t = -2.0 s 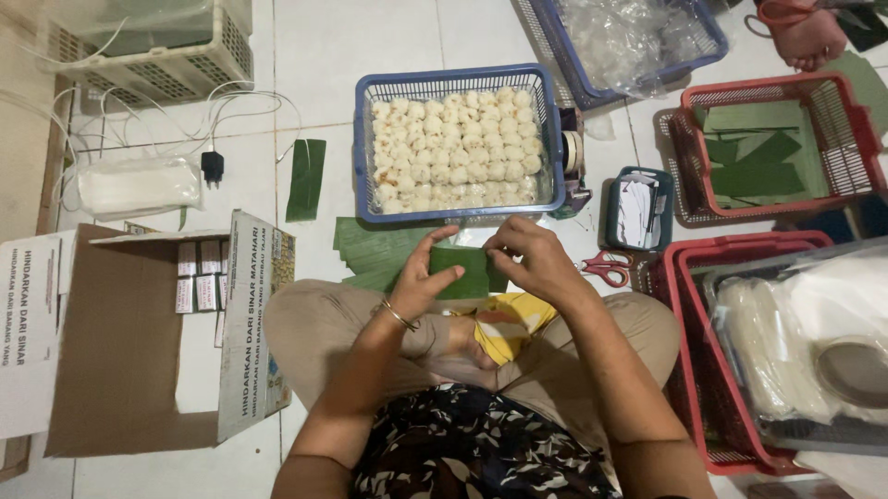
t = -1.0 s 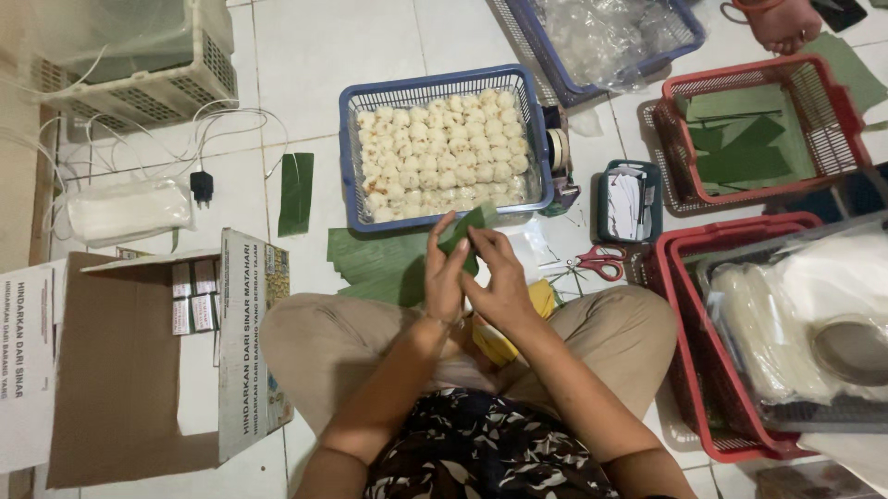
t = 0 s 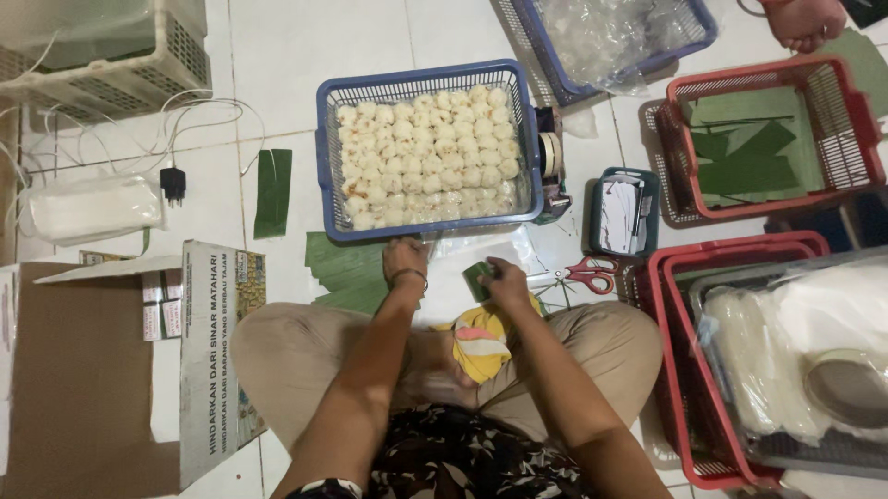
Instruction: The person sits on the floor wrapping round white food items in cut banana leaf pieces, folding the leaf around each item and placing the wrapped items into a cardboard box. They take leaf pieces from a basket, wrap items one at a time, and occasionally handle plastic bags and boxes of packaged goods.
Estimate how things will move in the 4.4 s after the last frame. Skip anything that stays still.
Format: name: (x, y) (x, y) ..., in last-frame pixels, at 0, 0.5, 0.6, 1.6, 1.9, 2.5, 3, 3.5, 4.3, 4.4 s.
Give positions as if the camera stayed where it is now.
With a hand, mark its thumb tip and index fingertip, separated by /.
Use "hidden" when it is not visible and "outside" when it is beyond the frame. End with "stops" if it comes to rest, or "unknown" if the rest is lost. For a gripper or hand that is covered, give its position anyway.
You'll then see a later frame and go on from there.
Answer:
banana leaf parcel: (479, 280) (478, 279) (481, 277) (426, 271) (429, 273) (455, 262) (437, 262) (415, 277) (416, 275) (409, 276)
small clear plastic bag: hidden (444, 250) (437, 253) (422, 251) (428, 262) (452, 249) (434, 249) (413, 262) hidden hidden
white printed paper label: hidden hidden hidden hidden hidden (620, 197) (618, 199) (619, 208) (446, 340) (439, 347)
left hand: (433, 238)/(418, 237) (434, 230)/(426, 232) (424, 237)/(415, 237) (424, 274)/(421, 250) (436, 275)/(429, 255) (461, 257)/(456, 233) (448, 258)/(434, 232) (418, 268)/(412, 245) (429, 268)/(414, 245) (421, 270)/(407, 246)
right hand: (476, 273)/(486, 251) (472, 276)/(477, 255) (476, 270)/(483, 251) (445, 270)/(448, 263) (448, 275)/(447, 270) (610, 205)/(610, 210) (609, 212)/(612, 213) (633, 209)/(632, 196) (453, 343)/(458, 345) (441, 343)/(447, 346)

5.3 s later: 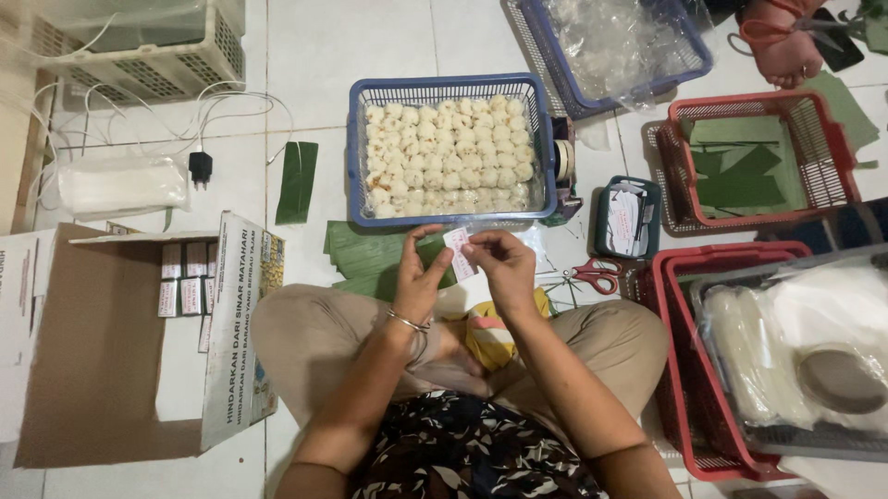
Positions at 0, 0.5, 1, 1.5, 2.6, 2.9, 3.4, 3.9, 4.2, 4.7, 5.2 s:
banana leaf parcel: (434, 259) (437, 256) (441, 256) (430, 254) (492, 245) (494, 240) (504, 234) (485, 260) (450, 268) (173, 302) (177, 333)
white printed paper label: (461, 254) (470, 242) (457, 254) (438, 252) hidden hidden hidden hidden (455, 263) (175, 301) (178, 332)
left hand: (450, 252)/(437, 229) (449, 252)/(437, 229) (454, 252)/(443, 227) (448, 243)/(429, 224) (478, 238)/(476, 233) (480, 243)/(474, 235) (496, 254)/(492, 245) (492, 264)/(488, 253) (454, 288)/(439, 250) (205, 309)/(184, 302) (228, 325)/(201, 324)
right hand: (470, 247)/(475, 239) (478, 238)/(483, 231) (466, 249)/(471, 242) (458, 268)/(457, 242) (568, 193)/(565, 195) (568, 209)/(569, 205) (563, 219)/(563, 215) (508, 265)/(508, 243) (473, 276)/(465, 241) (406, 240)/(403, 206) (463, 245)/(464, 219)

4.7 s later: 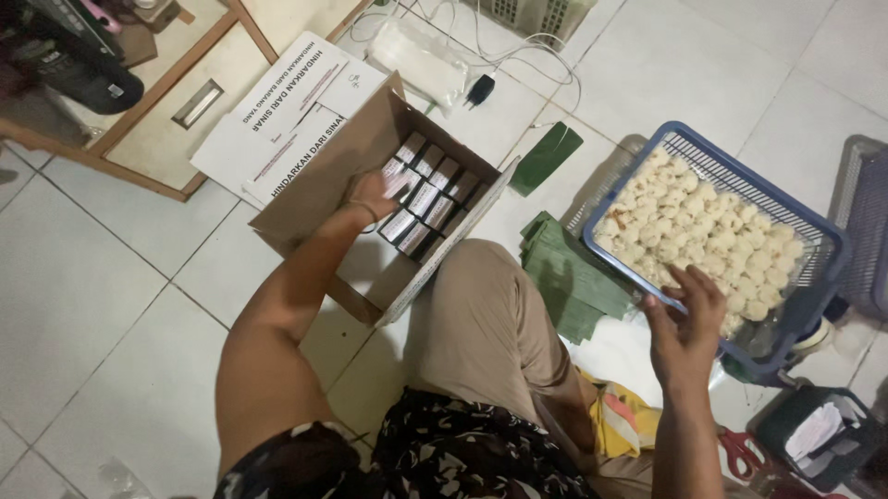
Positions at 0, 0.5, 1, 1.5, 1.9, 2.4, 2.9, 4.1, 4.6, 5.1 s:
banana leaf parcel: (394, 182) (369, 203) (385, 212) stops
white printed paper label: (394, 182) (369, 203) (384, 211) stops
translucent plastic wrapping sheet: hidden hidden (634, 362) (634, 362) (659, 370) (600, 346) (629, 193) (665, 254) (699, 309) (760, 311)
round white food item: hidden hidden hidden hidden hidden hidden hidden (665, 281) (701, 330) (725, 315)
left hand: (400, 201)/(389, 184) (399, 225)/(379, 207) (597, 306)/(592, 301) (606, 362)/(610, 361) (632, 343)/(622, 344) (606, 300)/(607, 295) (625, 221)/(622, 220) (660, 273)/(666, 268) (690, 323)/(711, 299) (699, 301)/(713, 278)
right hand: (648, 299)/(671, 269) (662, 333)/(685, 313) (699, 380)/(700, 375) (665, 365)/(668, 360) (729, 366)/(722, 361) (600, 388)/(597, 350) (611, 364)/(605, 340) (652, 345)/(664, 331) (706, 347)/(712, 327) (709, 358)/(729, 337)

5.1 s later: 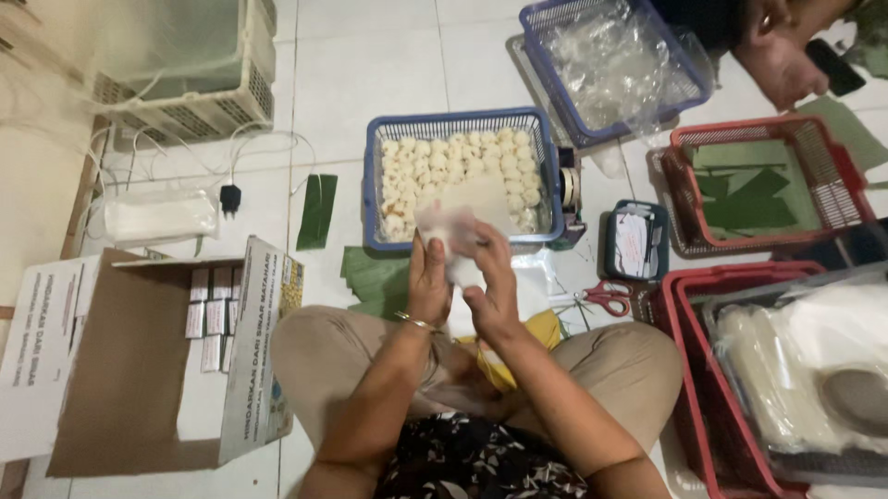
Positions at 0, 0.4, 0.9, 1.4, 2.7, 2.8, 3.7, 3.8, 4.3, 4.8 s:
translucent plastic wrapping sheet: (465, 218) (456, 231) (465, 248) (465, 282) (458, 260) (473, 256) hidden hidden hidden hidden
round white food item: (455, 236) (443, 249) (453, 255) (466, 281) (459, 255) (464, 252) hidden hidden hidden hidden
banana leaf parcel: hidden hidden hidden (393, 277) (445, 264) (472, 251) (484, 247) (485, 244) (499, 235) (499, 296)
left hand: (434, 240)/(442, 214) (461, 254)/(429, 213) (471, 259)/(461, 239) (446, 275)/(452, 272) (419, 238)/(467, 225) (432, 247)/(464, 221) (475, 255)/(460, 212) (477, 250)/(456, 208) (478, 231)/(460, 203) (491, 257)/(475, 252)
right hand: (461, 274)/(461, 250) (471, 260)/(489, 227) (475, 268)/(493, 234) (477, 282)/(472, 270) (463, 263)/(468, 245) (472, 264)/(471, 249) (489, 257)/(494, 237) (493, 251)/(497, 236) (503, 241)/(517, 212) (493, 295)/(496, 282)

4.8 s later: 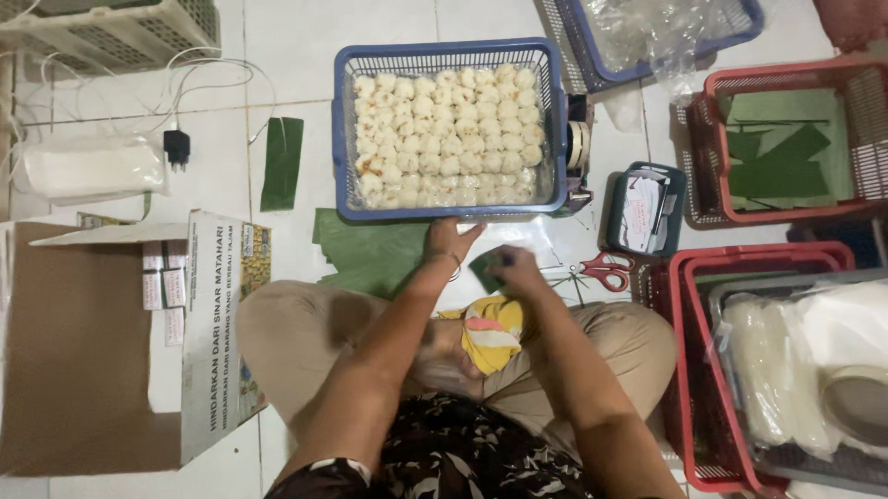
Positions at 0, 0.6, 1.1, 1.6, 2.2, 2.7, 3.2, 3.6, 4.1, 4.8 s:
banana leaf parcel: (488, 269) (492, 269) (444, 251) (437, 247) (419, 263) (449, 266) (425, 269) (404, 286) (400, 284) (452, 275)
small clear plastic bag: (476, 236) (416, 240) (434, 240) (438, 225) (415, 249) (443, 251) (423, 251) hidden hidden hidden
white printed paper label: hidden hidden hidden hidden (642, 197) (641, 200) (540, 249) (446, 266) (412, 279) hidden
left hand: (482, 223)/(464, 215) (402, 233)/(389, 230) (414, 241)/(422, 238) (442, 243)/(438, 218) (423, 254)/(420, 240) (449, 258)/(443, 233) (439, 257)/(427, 227) (420, 274)/(402, 232) (425, 258)/(403, 232) (439, 253)/(443, 241)
right hand: (482, 266)/(486, 250) (487, 258)/(495, 245) (458, 242)/(468, 228) (466, 234)/(461, 229) (635, 203)/(643, 196) (645, 205)/(651, 203) (559, 251)/(545, 248) (458, 263)/(460, 246) (436, 281)/(430, 256) (463, 266)/(469, 236)

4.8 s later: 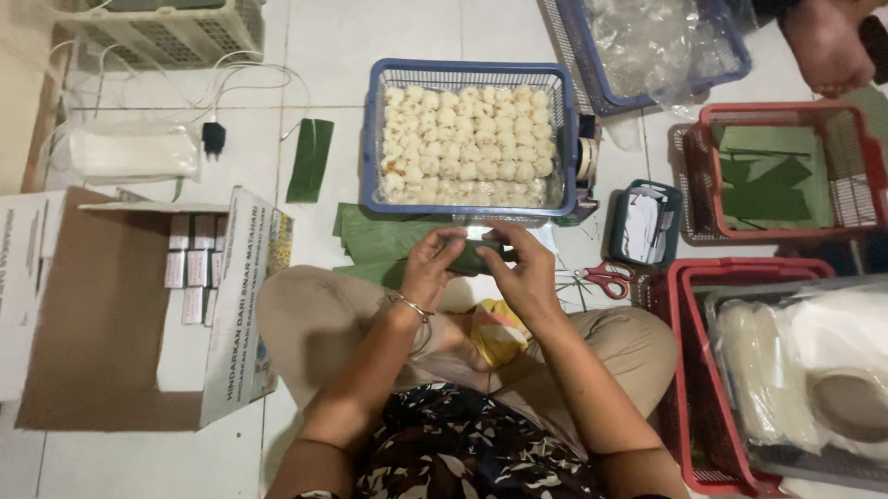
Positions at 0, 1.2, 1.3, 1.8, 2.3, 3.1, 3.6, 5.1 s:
banana leaf parcel: (475, 256) (505, 238) (504, 234) (491, 255) (361, 247) (170, 306) stops
white printed paper label: hidden hidden hidden hidden (372, 236) (234, 281) (169, 302) (169, 302)
translucent plastic wrapping sheet: hidden hidden hidden hidden hidden hidden (484, 275) (379, 140)
left hand: (458, 244)/(461, 234) (491, 241)/(486, 232) (492, 247)/(488, 239) (489, 259)/(485, 248) (387, 256)/(367, 227) (211, 301)/(192, 297) (375, 233)/(371, 223) (370, 149)/(371, 140)
right hand: (482, 253)/(490, 224) (582, 205)/(584, 208) (574, 206)/(574, 205) (507, 254)/(512, 233) (461, 249)/(472, 187) (476, 237)/(478, 217) (552, 250)/(554, 243) (522, 252)/(520, 245)

